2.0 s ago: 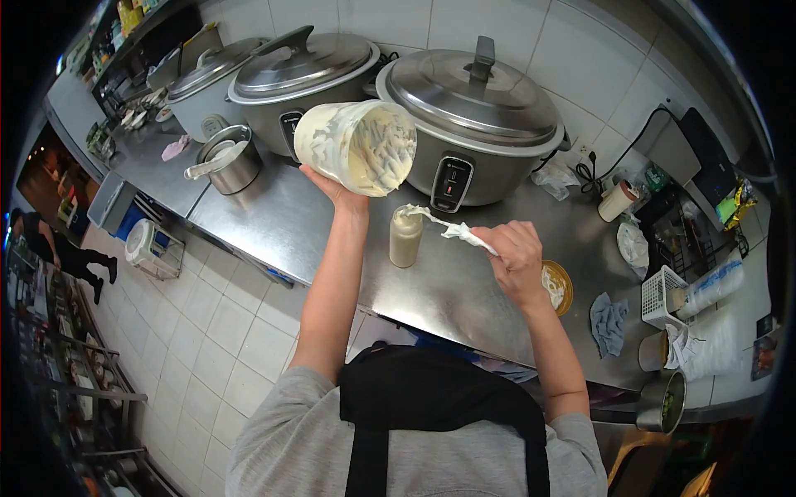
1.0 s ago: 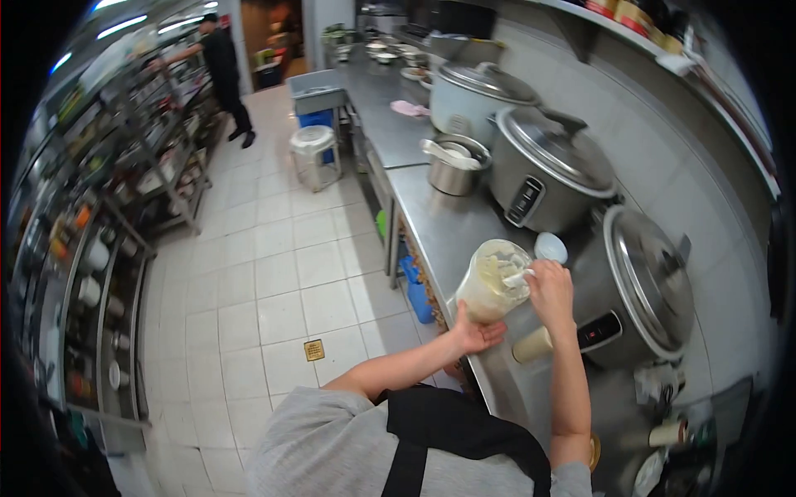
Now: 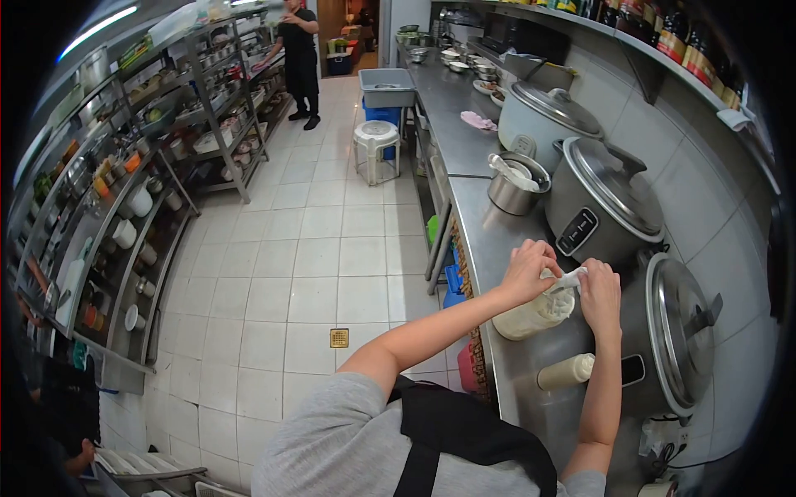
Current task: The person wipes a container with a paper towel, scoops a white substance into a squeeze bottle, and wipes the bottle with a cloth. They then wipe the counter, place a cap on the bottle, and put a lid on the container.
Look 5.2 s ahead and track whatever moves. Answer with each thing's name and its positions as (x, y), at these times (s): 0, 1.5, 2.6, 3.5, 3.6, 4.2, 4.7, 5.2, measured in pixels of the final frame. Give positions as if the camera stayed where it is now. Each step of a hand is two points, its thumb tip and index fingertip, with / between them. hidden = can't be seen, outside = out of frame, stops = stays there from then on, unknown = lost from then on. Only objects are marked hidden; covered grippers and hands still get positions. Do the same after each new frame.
metal spoon: (556, 288) (560, 281) (563, 270) (558, 272) (560, 275) (557, 274) (548, 282) (548, 275)
white paper towel: (568, 280) (583, 260) (581, 249) (586, 229) (584, 236) (571, 250) (584, 235) (607, 253)
left hand: (552, 278)/(555, 274) (548, 261)/(551, 253) (567, 267)/(563, 260) (570, 252)/(567, 247) (570, 257)/(567, 250) (566, 260)/(567, 256) (569, 253)/(571, 244) (552, 264)/(554, 249)
right hand: (583, 269)/(586, 270) (597, 247)/(597, 246) (587, 255)/(593, 226) (593, 231)/(599, 215) (593, 230)/(595, 222) (581, 242)/(581, 245) (600, 224)/(602, 224) (621, 247)/(622, 241)

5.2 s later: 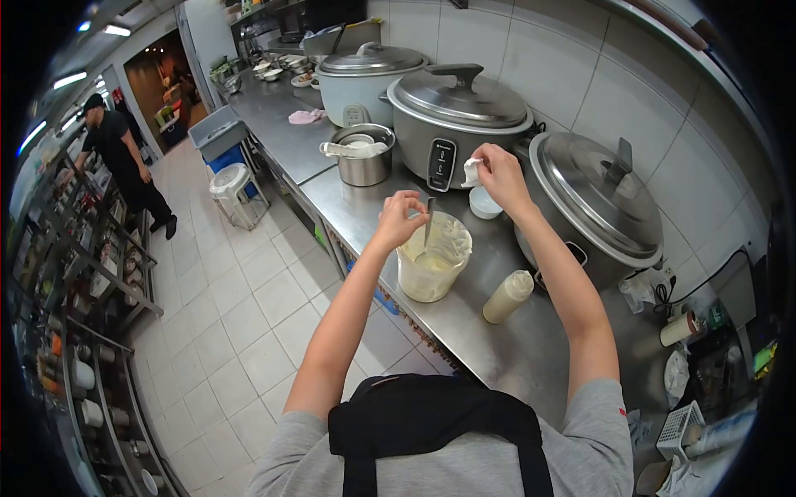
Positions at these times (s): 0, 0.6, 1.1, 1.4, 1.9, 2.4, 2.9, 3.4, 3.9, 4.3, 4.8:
translucent plastic tub of white sauce: (433, 258) (433, 258) (433, 258) (433, 258) (433, 258) (433, 258) (433, 258) (433, 258) (434, 261) (441, 262) (459, 263)
metal spoon: (428, 226) (426, 235) (420, 229) (417, 233) (399, 231) (399, 231) (399, 231) (399, 231) hidden hidden hidden
white paper towel: (471, 173) (465, 193) (422, 202) (428, 210) (441, 211) (459, 207) (479, 201) (478, 252) (481, 244) (484, 236) (576, 256)
left hand: (425, 215)/(419, 199) (386, 220)/(386, 209) (414, 211)/(415, 201) (413, 211)/(415, 200) (414, 213)/(416, 201) (410, 218)/(421, 200) (404, 245)/(395, 223) (425, 247)/(427, 224) (422, 258)/(407, 227) (427, 266)/(404, 235) (440, 254)/(418, 228)
right hand: (483, 159)/(481, 153) (473, 185)/(468, 173) (428, 196)/(425, 192) (429, 207)/(427, 199) (444, 204)/(440, 199) (448, 224)/(447, 222) (474, 198)/(475, 190) (481, 242)/(479, 238) (472, 253)/(471, 253) (484, 229)/(482, 223) (581, 243)/(577, 233)

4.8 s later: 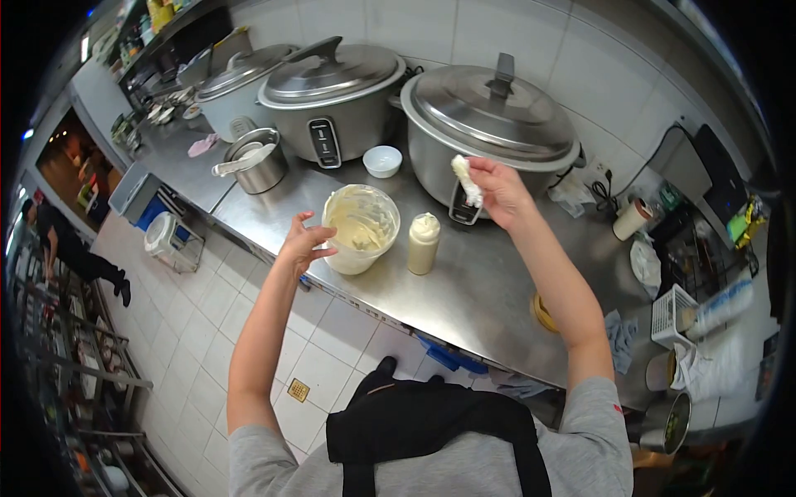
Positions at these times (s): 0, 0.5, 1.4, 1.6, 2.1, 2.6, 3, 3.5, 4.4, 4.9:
translucent plastic tub of white sauce: (359, 230) (325, 230) (334, 226) (338, 227) stops
white paper towel: (466, 181) (345, 195) (359, 193) (420, 199) (478, 381) outside outside outside hidden hidden
left hand: (334, 228)/(311, 211) (300, 224)/(295, 204) (308, 216)/(305, 198) (308, 215)/(307, 197) (308, 202)/(311, 190) (418, 434)/(432, 412) outside unknown
right hand: (466, 167)/(460, 158) (353, 188)/(351, 184) (367, 192)/(369, 189) (421, 201)/(422, 194) (481, 387)/(488, 381) outside outside outside outside outside

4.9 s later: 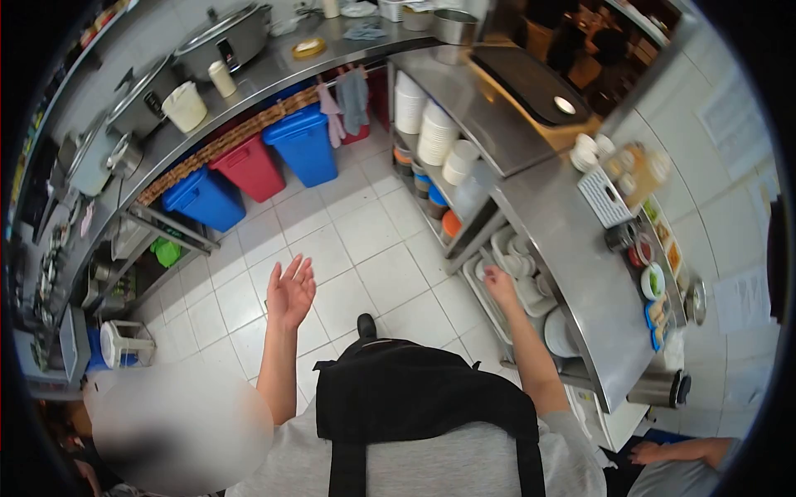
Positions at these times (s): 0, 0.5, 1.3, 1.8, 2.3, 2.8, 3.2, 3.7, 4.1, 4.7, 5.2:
squeeze bottle of white sauce: (221, 78) (221, 78) (221, 78) (221, 78) (221, 78) (221, 78) (221, 78) (220, 78) (238, 71) (322, 28) (364, 26)
blue-grey cloth: (364, 31) (364, 31) (364, 31) (359, 36) (322, 64) (274, 61) (241, 86) (266, 68) (290, 71) (366, 19) (416, 15)
left hand: (278, 259)/(301, 252) (219, 252)/(228, 241) (222, 131)/(233, 124) (255, 62)/(264, 61) (282, 57)/(283, 61) (291, 60)/(282, 59) (252, 71)/(249, 76) (231, 70)/(206, 76) (243, 59)/(235, 60) (321, 22)/(329, 15) (365, 20)/(375, 15)
right hand: (483, 276)/(486, 268) (457, 296)/(461, 299) (348, 53)/(351, 52) (351, 34)/(350, 24) (318, 57)/(318, 54) (268, 51)/(268, 50) (242, 73)/(236, 80) (263, 55)/(265, 53) (301, 63)/(296, 60) (373, 4)/(374, 2) outside

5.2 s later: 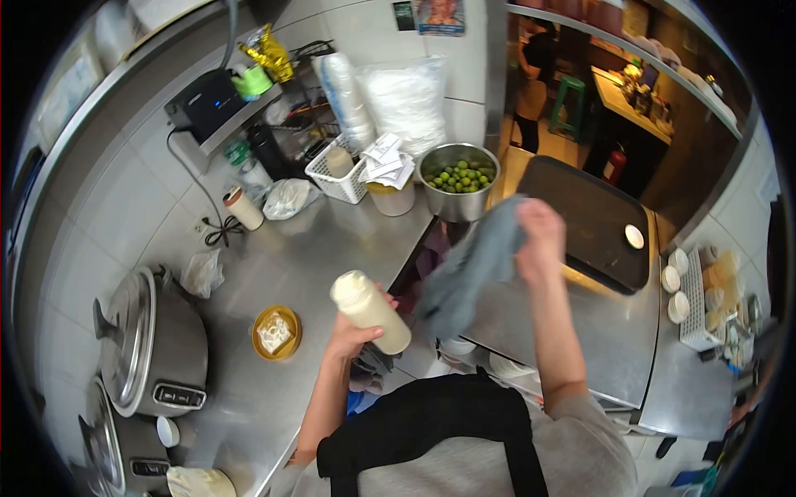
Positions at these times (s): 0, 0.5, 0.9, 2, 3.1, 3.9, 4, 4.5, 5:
squeeze bottle of white sauce: (371, 312) (413, 304) (407, 309) (388, 304) (426, 289) (368, 283) (349, 279) (320, 282) (319, 283)
blue-grey cloth: (473, 267) (532, 286) (532, 286) (532, 286) (455, 319) (467, 331) (495, 315) (512, 288) (493, 289)
left hand: (384, 328)/(377, 281) (426, 317)/(422, 273) (423, 318)/(417, 278) (404, 310)/(386, 278) (451, 301)/(429, 269) (391, 284)/(361, 265) (371, 276)/(342, 261) (337, 273)/(296, 269) (345, 284)/(302, 276)
right hand: (518, 204)/(515, 201) (451, 267)/(444, 250) (411, 291)/(407, 258) (397, 302)/(391, 259) (469, 292)/(466, 285) (481, 292)/(483, 287) (502, 285)/(509, 271) (480, 297)/(500, 264) (461, 306)/(475, 271)

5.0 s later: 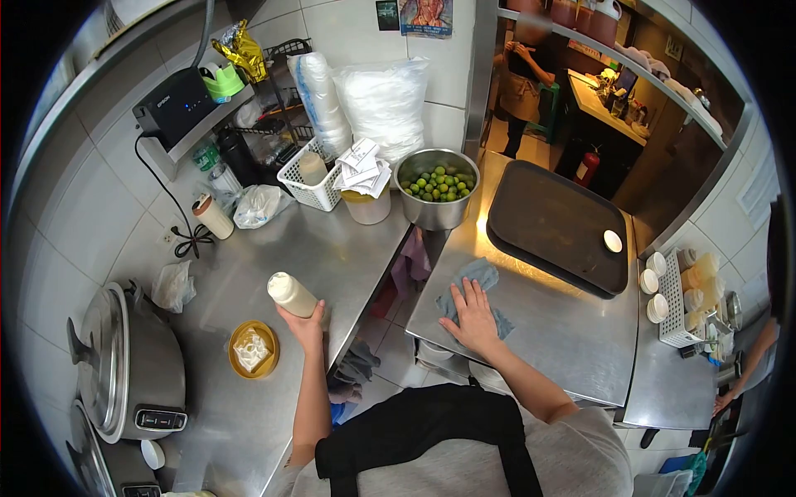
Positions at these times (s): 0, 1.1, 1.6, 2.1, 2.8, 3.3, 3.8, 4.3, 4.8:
blue-grey cloth: (475, 299) (461, 305) (455, 308) (456, 309) (456, 307) (454, 309) (451, 311) (448, 310) (385, 330)
right hand: (443, 317)/(456, 282) (430, 325)/(441, 291) (426, 330)/(434, 296) (426, 332)/(432, 299) (426, 331)/(432, 300) (426, 332)/(430, 302) (423, 335)/(428, 304) (421, 336)/(424, 307) (386, 324)/(382, 304)

